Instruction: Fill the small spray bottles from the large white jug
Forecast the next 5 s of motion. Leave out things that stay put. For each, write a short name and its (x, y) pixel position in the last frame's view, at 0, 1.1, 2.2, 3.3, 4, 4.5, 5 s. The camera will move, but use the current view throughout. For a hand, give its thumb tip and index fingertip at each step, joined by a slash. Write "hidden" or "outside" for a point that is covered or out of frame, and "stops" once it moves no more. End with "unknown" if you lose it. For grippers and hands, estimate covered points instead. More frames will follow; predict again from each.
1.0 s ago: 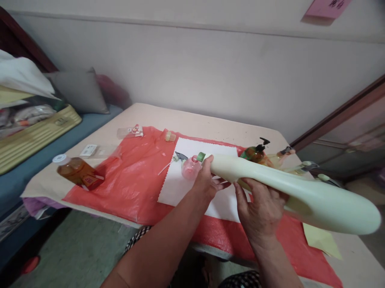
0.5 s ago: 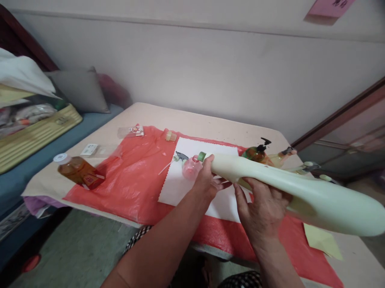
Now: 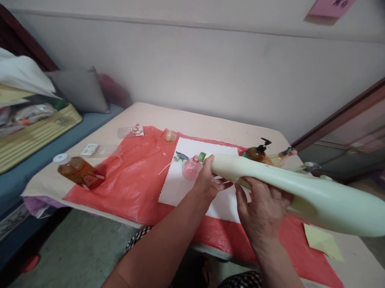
large white jug with green spout: (301, 195) (301, 188) (300, 185) stops
right hand: (238, 182)/(242, 177) (235, 180)/(240, 174) (232, 182)/(243, 170) (229, 181)/(244, 167) stops

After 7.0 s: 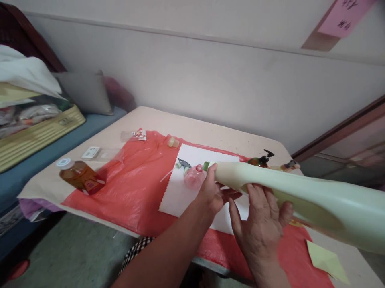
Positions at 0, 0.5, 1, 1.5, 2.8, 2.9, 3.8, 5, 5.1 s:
large white jug with green spout: (308, 201) (308, 201) (307, 198) (307, 197) (307, 195) (307, 195) (306, 192) (305, 187) (305, 187)
right hand: (233, 198)/(248, 184) (233, 198)/(248, 183) (232, 198)/(247, 182) (231, 198)/(247, 182) (232, 199)/(239, 185) (232, 200)/(238, 186) (230, 200)/(231, 187) (223, 199)/(226, 185) (223, 199)/(226, 185)

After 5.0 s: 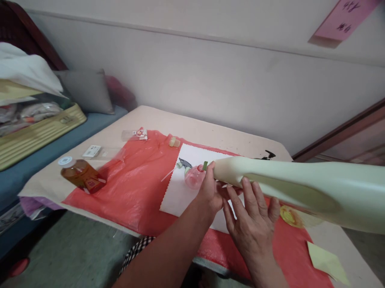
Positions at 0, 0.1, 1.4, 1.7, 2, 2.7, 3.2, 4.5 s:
large white jug with green spout: (308, 188) (308, 188) (307, 185) (307, 185) (308, 185) (307, 185) (306, 184) (267, 192)
left hand: (215, 162)/(229, 168) (214, 162)/(229, 168) (214, 161)/(230, 167) (213, 161)/(230, 167) (213, 162)/(230, 166) (214, 161)/(230, 166) (213, 162)/(229, 167) (228, 161)/(221, 162)
right hand: (225, 200)/(228, 185) (225, 199)/(228, 185) (224, 200)/(225, 185) (225, 201)/(225, 184) (225, 199)/(225, 185) (226, 201)/(224, 185) (225, 201)/(225, 188) (239, 197)/(258, 183)

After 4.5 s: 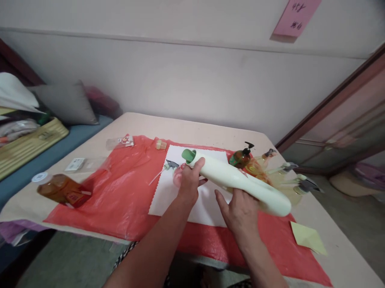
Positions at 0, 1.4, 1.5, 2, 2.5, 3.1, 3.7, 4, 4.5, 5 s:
large white jug with green spout: (241, 181) (228, 162) stops
gray trigger spray head with tube: (171, 165) (171, 165) (171, 165) (168, 164) (166, 153) (155, 138) (183, 148) (185, 158) (188, 161) (185, 158)
left hand: (203, 157)/(200, 158) (168, 171)/(172, 165) (167, 173)/(173, 166) (167, 167)/(163, 164) (167, 157)/(164, 159) (161, 143)/(156, 145) (184, 155)/(176, 152) (188, 165)/(185, 161) (191, 167)/(188, 162) (190, 167)/(183, 161)
right hand: (218, 189)/(233, 174) (220, 178)/(238, 169) (219, 179)/(237, 169) (217, 181)/(232, 170) (217, 181)/(229, 170) (217, 182)/(229, 170) (217, 182)/(229, 170) (218, 182)/(229, 170) (216, 181)/(228, 170) (217, 183)/(222, 178)

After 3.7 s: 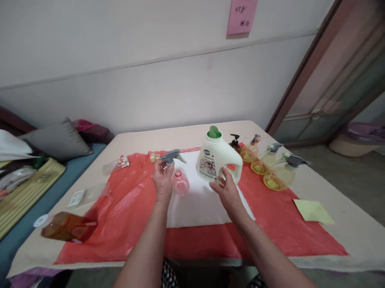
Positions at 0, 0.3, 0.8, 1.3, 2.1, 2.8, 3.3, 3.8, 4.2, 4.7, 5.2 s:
clear pink spray bottle: (180, 183) (180, 183) (180, 183) (180, 183) (193, 183) (192, 179) (193, 182) (192, 183) (191, 179) (189, 183) (189, 184)
gray trigger spray head with tube: (171, 158) (177, 166) (180, 168) (177, 166) (165, 161) stops
left hand: (173, 164)/(166, 163) (180, 172)/(177, 169) (184, 174)/(180, 169) (183, 174)/(176, 169) (169, 163)/(171, 163) stops
right hand: (210, 181)/(221, 167) (210, 181)/(221, 167) (209, 181)/(220, 167) (210, 183)/(216, 176) (190, 197)/(198, 174) (194, 192)/(205, 168) (207, 175)/(194, 182) (206, 178)/(192, 187) (193, 192)/(203, 171) (197, 183)/(196, 177) (193, 192)/(197, 178)

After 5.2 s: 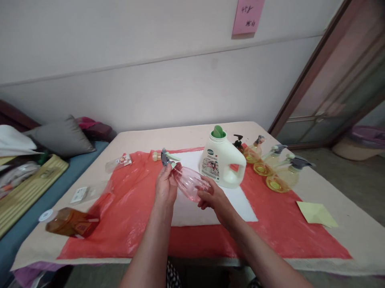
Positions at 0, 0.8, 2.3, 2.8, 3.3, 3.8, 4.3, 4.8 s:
clear pink spray bottle: (191, 183) (192, 183) (191, 185) (186, 182) (211, 190) (242, 195) (254, 187) (257, 189)
gray trigger spray head with tube: (168, 159) (169, 156) (181, 156) (180, 159) (214, 172) (263, 170) (273, 172) (269, 172)
left hand: (170, 162)/(173, 161) (172, 161)/(174, 162) (198, 179)/(185, 167) (191, 178)/(182, 169) (216, 191)/(215, 178) (227, 201)/(220, 179) (211, 194)/(210, 185) (177, 225)/(176, 215)
right hand: (197, 190)/(200, 177) (205, 181)/(196, 185) (209, 178)/(206, 179) (207, 181)/(205, 180) (207, 187)/(211, 172) (248, 175)/(253, 175) (259, 174)/(266, 172) (265, 230)/(268, 225)

